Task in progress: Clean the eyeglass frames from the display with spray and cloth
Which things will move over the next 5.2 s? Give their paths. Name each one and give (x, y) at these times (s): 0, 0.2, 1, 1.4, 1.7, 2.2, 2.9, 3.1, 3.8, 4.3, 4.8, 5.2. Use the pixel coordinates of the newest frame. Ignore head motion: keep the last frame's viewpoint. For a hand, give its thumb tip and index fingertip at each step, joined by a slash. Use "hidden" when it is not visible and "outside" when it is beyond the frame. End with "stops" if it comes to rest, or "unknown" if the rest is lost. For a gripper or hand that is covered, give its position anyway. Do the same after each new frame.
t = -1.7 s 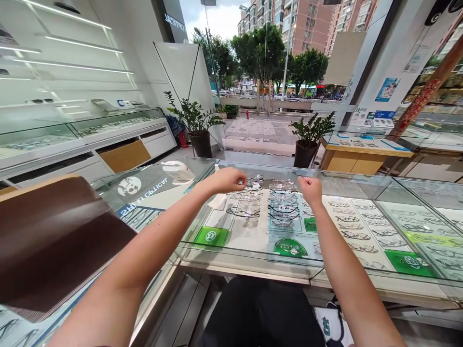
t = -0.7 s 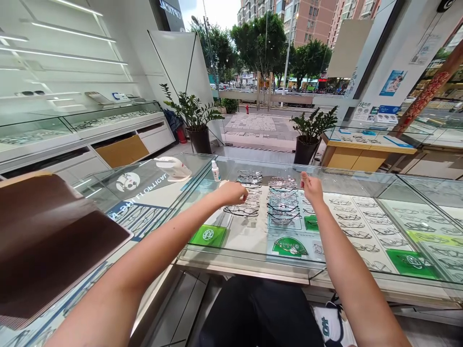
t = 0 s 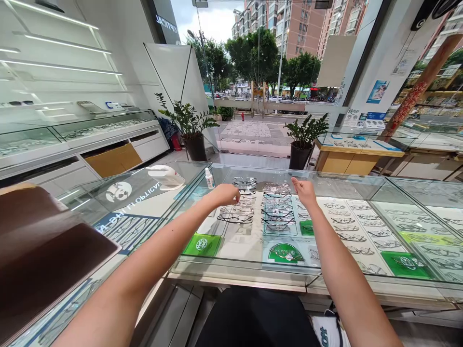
thin metal-framed eyeglasses: (276, 187) (270, 187) (268, 185) (268, 186) (270, 186) (269, 188) (270, 183) (267, 183) stops
left hand: (234, 201)/(236, 202) (246, 192)/(243, 193) (267, 186)/(264, 189) (268, 188)/(265, 191) (269, 191)/(266, 194) (268, 191)/(265, 194) (261, 183)/(259, 186) (259, 180)/(258, 184) (265, 186)/(263, 189) (266, 187)/(263, 191) (265, 187)/(263, 190) (255, 178)/(254, 181)
right hand: (292, 178)/(299, 193) (292, 177)/(298, 194) (270, 192)/(279, 189) (269, 191)/(280, 189) (267, 194)/(279, 191) (271, 194)/(279, 191) (284, 182)/(291, 183) (274, 189)/(282, 190) (280, 188)/(278, 189) (273, 190)/(267, 181) (274, 190)/(269, 183) (277, 188)/(275, 190)

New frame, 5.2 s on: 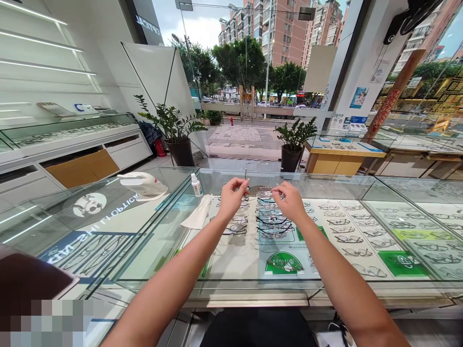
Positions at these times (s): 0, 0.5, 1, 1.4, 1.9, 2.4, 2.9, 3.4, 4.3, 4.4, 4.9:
small white spray bottle: (196, 185) (196, 185) (196, 185) (196, 185) (195, 184) (206, 173) (240, 188) (242, 188) (248, 194) (247, 194) (197, 175)
left hand: (250, 182)/(248, 186) (251, 183)/(249, 187) (263, 192)/(263, 194) (206, 174)/(188, 165) (206, 186)/(199, 182) (209, 163)/(217, 172) (246, 179)/(249, 192) (252, 183)/(250, 193) (261, 195)/(255, 200) (261, 196)/(255, 200) (208, 177)/(204, 173)
right hand: (274, 192)/(271, 195) (268, 195)/(267, 196) (258, 200)/(254, 191) (265, 195)/(261, 190) (269, 192)/(263, 190) (272, 189)/(266, 190) (264, 194)/(259, 200) (259, 199)/(253, 205) (267, 190)/(260, 195) (267, 190)/(260, 195) (270, 188)/(264, 192)

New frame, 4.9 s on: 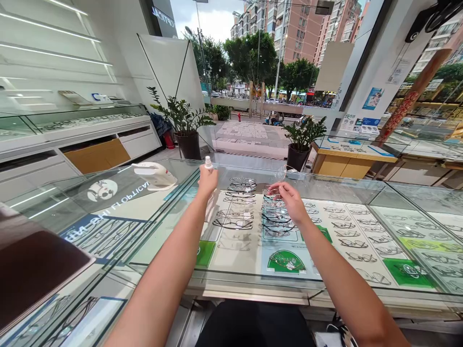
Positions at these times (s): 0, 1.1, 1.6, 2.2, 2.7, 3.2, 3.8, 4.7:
small white spray bottle: (208, 168) hidden (211, 177) stops
beige cleaning cloth: (211, 205) (211, 205) (210, 205) (221, 180) (252, 189) (258, 186) (263, 191) (265, 190)
left hand: (216, 171)/(213, 167) (206, 167)/(200, 165) (219, 200)/(214, 193) (224, 161)/(221, 168) (256, 174)/(256, 180) (252, 169)/(251, 174) (263, 177)/(265, 185) (268, 183)/(266, 191)
right hand: (280, 186)/(272, 190) (279, 186)/(272, 190) (279, 186)/(272, 189) (278, 187)/(272, 191) (279, 186)/(272, 190) (281, 187)/(273, 191) (273, 193)/(264, 199) (268, 196)/(264, 205)

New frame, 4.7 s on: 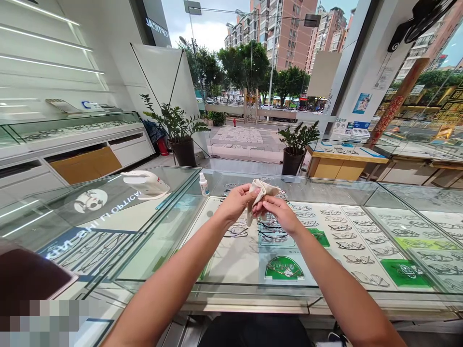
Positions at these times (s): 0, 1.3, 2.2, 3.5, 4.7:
beige cleaning cloth: (258, 197) (256, 197) (263, 211) (264, 206) (266, 208)
left hand: (262, 189)/(260, 197) (262, 188)/(260, 196) (266, 192)/(264, 209) (271, 197)/(271, 199) (272, 202)/(268, 204)
right hand: (262, 202)/(259, 211) (262, 203)/(258, 210) (277, 189)/(273, 193) (271, 194)/(265, 192) (271, 196)/(269, 194)

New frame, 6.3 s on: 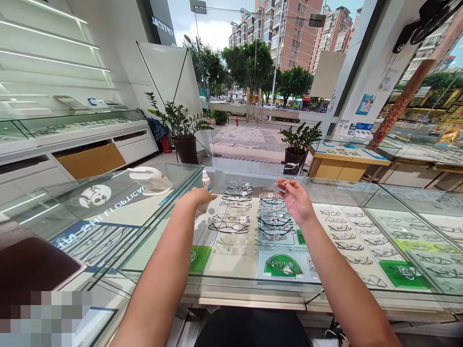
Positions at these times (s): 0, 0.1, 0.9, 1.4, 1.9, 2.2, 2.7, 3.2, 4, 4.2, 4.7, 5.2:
thin metal-framed eyeglasses: (276, 190) (276, 189) (271, 195) (277, 154) (280, 137) (277, 137) (277, 139) (277, 140) (281, 135) stops
beige cleaning cloth: (203, 207) (201, 207) (177, 211) stops
right hand: (287, 185)/(286, 186) (286, 186)/(286, 186) (276, 198)/(274, 203) (291, 171)/(296, 145) (295, 155)/(306, 128) (295, 153)/(302, 129) (297, 151)/(302, 128) (295, 153)/(302, 130) (298, 150)/(304, 125) (297, 150)/(302, 127) (298, 151)/(302, 126) (300, 149)/(308, 130)

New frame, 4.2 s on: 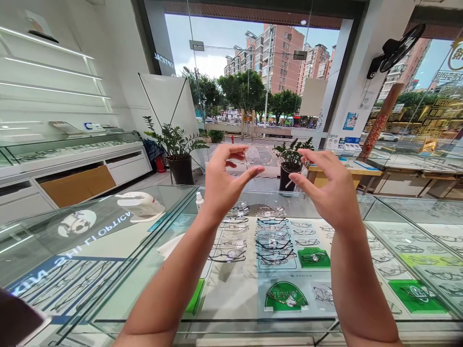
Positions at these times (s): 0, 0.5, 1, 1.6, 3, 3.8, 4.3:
right hand: (291, 174)/(294, 151) (292, 174)/(295, 150) (295, 171)/(300, 153) (298, 171)/(301, 150) (301, 169)/(303, 150) (314, 160)/(308, 156) (312, 162)/(306, 160)

